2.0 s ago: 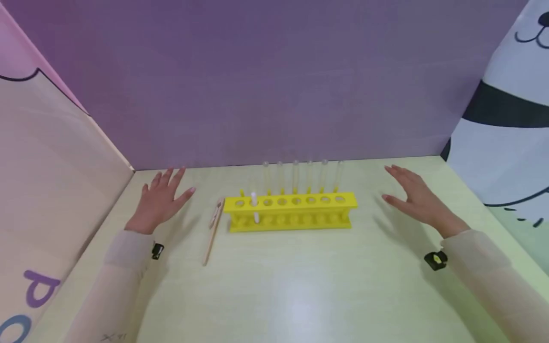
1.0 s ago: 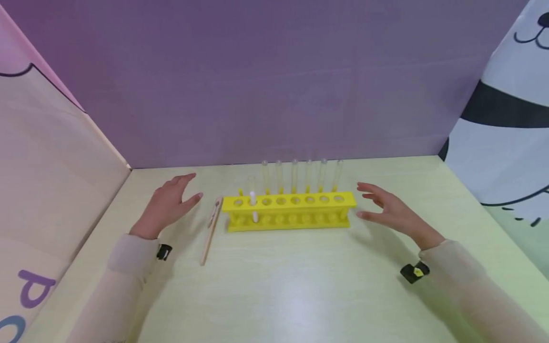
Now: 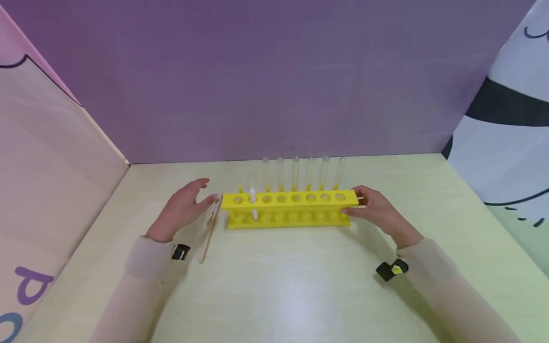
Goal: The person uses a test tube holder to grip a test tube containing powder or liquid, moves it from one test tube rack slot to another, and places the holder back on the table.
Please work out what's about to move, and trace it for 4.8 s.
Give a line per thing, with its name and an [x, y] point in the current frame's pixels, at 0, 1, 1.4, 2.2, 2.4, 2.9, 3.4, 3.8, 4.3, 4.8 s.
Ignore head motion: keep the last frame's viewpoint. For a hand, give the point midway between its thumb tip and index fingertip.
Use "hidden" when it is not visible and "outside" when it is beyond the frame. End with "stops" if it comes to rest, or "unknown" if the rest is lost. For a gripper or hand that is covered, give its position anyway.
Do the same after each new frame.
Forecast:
wooden test tube holder: [213, 224] [213, 224] [213, 224] [213, 223] [213, 223] [212, 223] [212, 220] [212, 216] [211, 205] [202, 195]
left hand: [214, 189] [215, 200] [214, 212] [215, 224] [214, 224] [214, 224] [214, 220] [214, 215] [212, 209] [205, 200]

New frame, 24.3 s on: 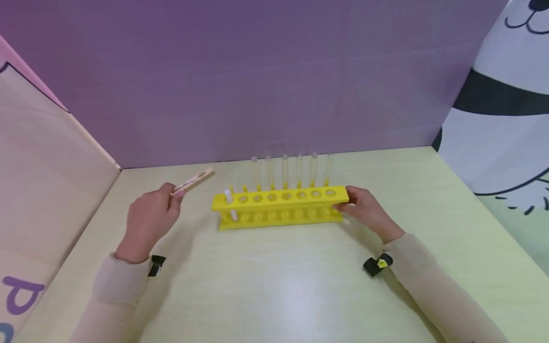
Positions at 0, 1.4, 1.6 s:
wooden test tube holder: [175, 191] [179, 210] [182, 216]
left hand: [180, 195] [185, 207] [187, 213]

